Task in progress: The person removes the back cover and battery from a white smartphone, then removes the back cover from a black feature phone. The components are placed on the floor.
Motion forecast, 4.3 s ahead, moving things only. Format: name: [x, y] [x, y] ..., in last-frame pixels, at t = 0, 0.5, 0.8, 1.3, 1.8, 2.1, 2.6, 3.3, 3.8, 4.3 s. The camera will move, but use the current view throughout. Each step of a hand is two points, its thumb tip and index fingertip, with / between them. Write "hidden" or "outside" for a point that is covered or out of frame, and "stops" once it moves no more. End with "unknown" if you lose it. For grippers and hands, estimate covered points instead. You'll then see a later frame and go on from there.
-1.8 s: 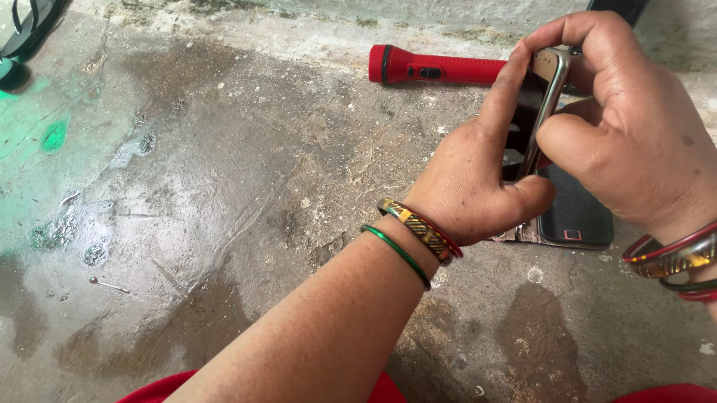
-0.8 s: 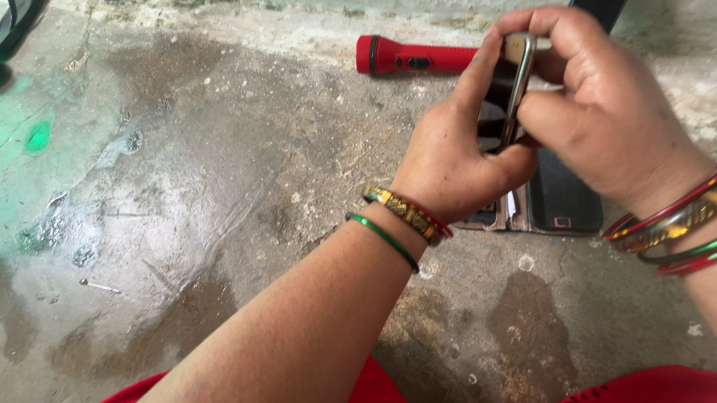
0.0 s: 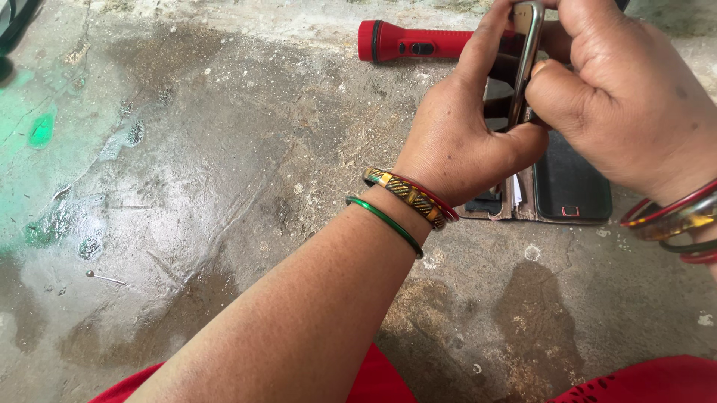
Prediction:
white smartphone: [521, 67] [522, 70] [520, 67] [529, 60] [538, 56] [547, 58] [481, 48] [469, 60] [489, 54] [518, 53]
left hand: [534, 132]/outside [553, 122]/[507, 5] [557, 127]/[501, 5] [553, 124]/outside [543, 113]/outside [544, 126]/[524, 1] [514, 69]/outside [489, 61]/[415, 12] [509, 71]/outside [525, 75]/[473, 21]
right hand: [539, 67]/outside [531, 98]/[498, 5] [530, 95]/[492, 11] [549, 85]/outside [546, 84]/outside [560, 79]/[531, 5] [532, 79]/outside [511, 113]/[480, 77] [514, 127]/[488, 58] [537, 114]/[512, 24]

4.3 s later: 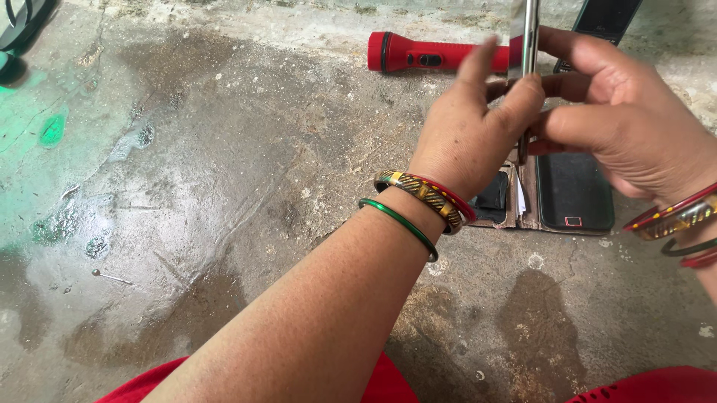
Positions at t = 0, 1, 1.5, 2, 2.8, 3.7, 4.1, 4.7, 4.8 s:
white smartphone: [525, 65] [523, 70] [530, 73] [517, 82] [476, 78] [476, 74] [472, 71] [475, 84] [476, 80]
left hand: [533, 85]/[481, 33] [536, 96]/[498, 15] [545, 103]/[501, 18] [531, 128]/[476, 34] [508, 104]/[447, 44] [516, 115]/[461, 58] [509, 106]/[463, 53] [514, 127]/[492, 70] [516, 124]/[492, 67]
right hand: [544, 123]/[520, 37] [543, 135]/[513, 28] [547, 115]/[521, 11] [543, 127]/[535, 0] [509, 147]/[480, 79] [507, 157]/[488, 88] [520, 150]/[491, 77] [514, 172]/[494, 70] [511, 169]/[494, 68]

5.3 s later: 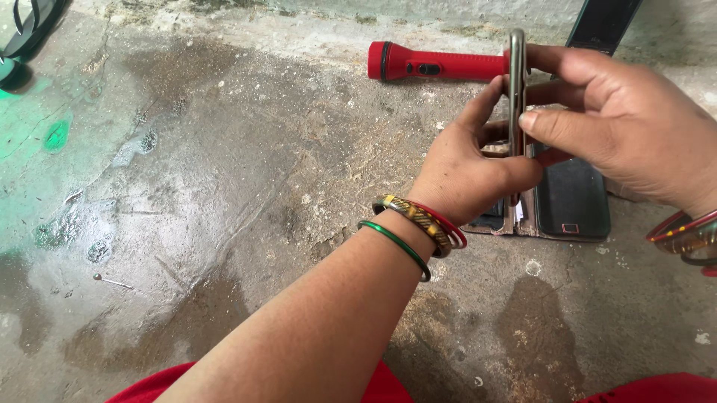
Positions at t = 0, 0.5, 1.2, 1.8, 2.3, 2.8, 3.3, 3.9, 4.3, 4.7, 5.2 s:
white smartphone: [516, 103] [536, 105] [518, 119] [523, 110] [518, 106] [523, 107] [533, 102] [517, 90] [529, 95] [523, 88] [463, 107]
left hand: [535, 170]/[504, 77] [551, 180]/[514, 89] [539, 169]/[500, 49] [543, 156]/[504, 39] [550, 132]/[504, 36] [558, 137]/[524, 52] [556, 149]/[526, 48] [548, 139]/[518, 28] [550, 138]/[541, 32] [549, 126]/[505, 24] [443, 74]/[419, 42]
right hand: [533, 120]/[511, 59] [537, 134]/[533, 42] [541, 119]/[519, 58] [545, 114]/[522, 46] [543, 105]/[532, 42] [558, 101]/[533, 40] [543, 121]/[529, 37] [552, 103]/[522, 44] [551, 105]/[529, 42] [544, 95]/[510, 34] [489, 164]/[476, 118]

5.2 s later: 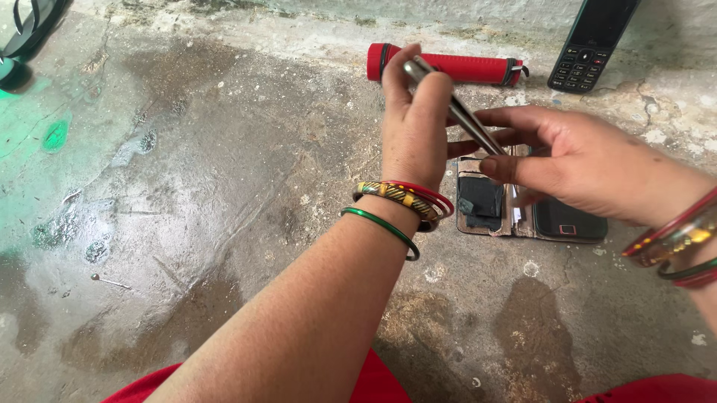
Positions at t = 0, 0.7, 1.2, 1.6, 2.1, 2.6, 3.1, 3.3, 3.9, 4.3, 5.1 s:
white smartphone: [462, 114] [464, 103] [493, 81] [465, 88] [465, 88] [464, 77] [451, 82] [456, 82] [496, 103] [461, 107] [445, 122]
gold phone back cover: hidden hidden hidden hidden hidden [487, 71] [464, 78] [464, 84] [513, 120] [535, 120] [537, 167]
left hand: [442, 82]/[418, 50] [437, 61]/[421, 48] [522, 120]/[474, 61] [499, 124]/[479, 82] [499, 131]/[484, 85] [511, 121]/[507, 94] [498, 119]/[499, 107] [477, 91]/[509, 111] [472, 56]/[484, 46] [415, 71]/[476, 73] [394, 93]/[454, 95]
right hand: [486, 170]/[474, 124] [500, 153]/[480, 108] [530, 142]/[505, 90] [529, 168]/[485, 110] [526, 169]/[486, 108] [512, 170]/[499, 81] [503, 165]/[498, 97] [494, 157]/[481, 89] [473, 163]/[489, 61] [557, 123]/[520, 86] [569, 190]/[562, 155]

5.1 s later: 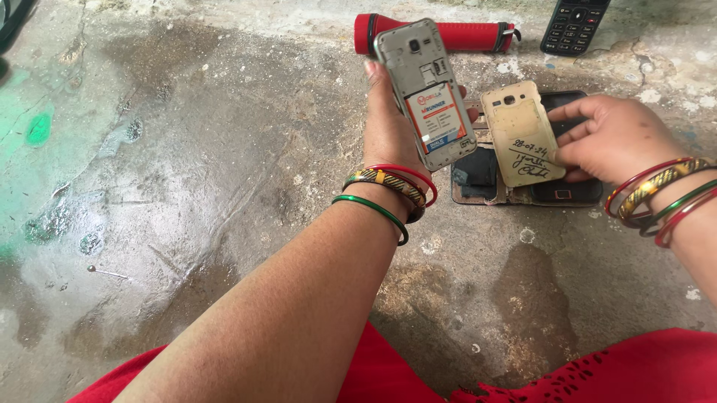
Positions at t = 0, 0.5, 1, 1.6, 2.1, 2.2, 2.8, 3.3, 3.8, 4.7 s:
white smartphone: [426, 94] [439, 94] [450, 75] [470, 81] [479, 84] [476, 87] [465, 92] [477, 115] [459, 84] [457, 69]
gold phone back cover: [521, 134] [521, 137] [498, 122] stops
left hand: [371, 66]/[434, 65] [381, 67]/[449, 64] [393, 44]/[473, 35] [423, 54]/[497, 65] [433, 60]/[497, 73] [431, 64]/[492, 73] [424, 68]/[482, 73] [440, 89]/[491, 112] [415, 59]/[476, 69] [411, 42]/[480, 45]
right hand: [555, 157]/[548, 122] [559, 156]/[561, 112] [466, 163]/[462, 48] [483, 143]/[488, 38] [489, 124]/[500, 42] [490, 124]/[497, 56] [482, 140]/[484, 82] [489, 153]/[501, 105] [452, 178]/[472, 52] [457, 165]/[475, 52]

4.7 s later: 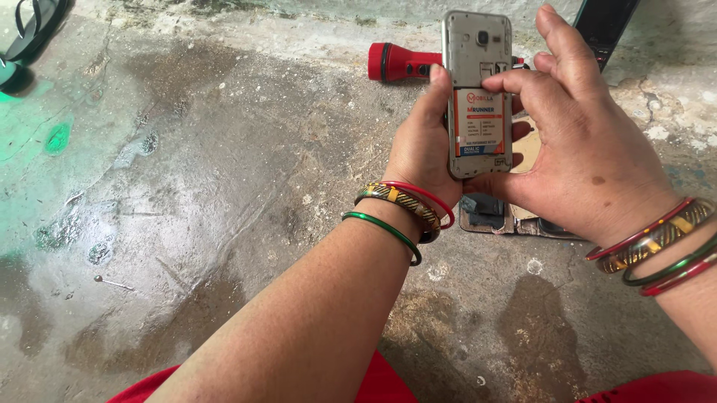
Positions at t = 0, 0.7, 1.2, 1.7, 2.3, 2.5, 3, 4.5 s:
white smartphone: [478, 96] [499, 117] [488, 94] [472, 111] [474, 123] [477, 123] [460, 123] [496, 153]
left hand: [434, 69]/[501, 74] [459, 84]/[509, 96] [435, 70]/[505, 78] [427, 80]/[496, 92] [437, 94]/[489, 109] [442, 95]/[492, 116] [430, 97]/[472, 118] [463, 96]/[531, 122]
right hand: [474, 189]/[499, 82] [483, 208]/[530, 95] [489, 183]/[516, 66] [493, 177]/[481, 105] [487, 175]/[490, 116] [488, 183]/[501, 120] [491, 172]/[484, 122] [499, 159]/[507, 71]

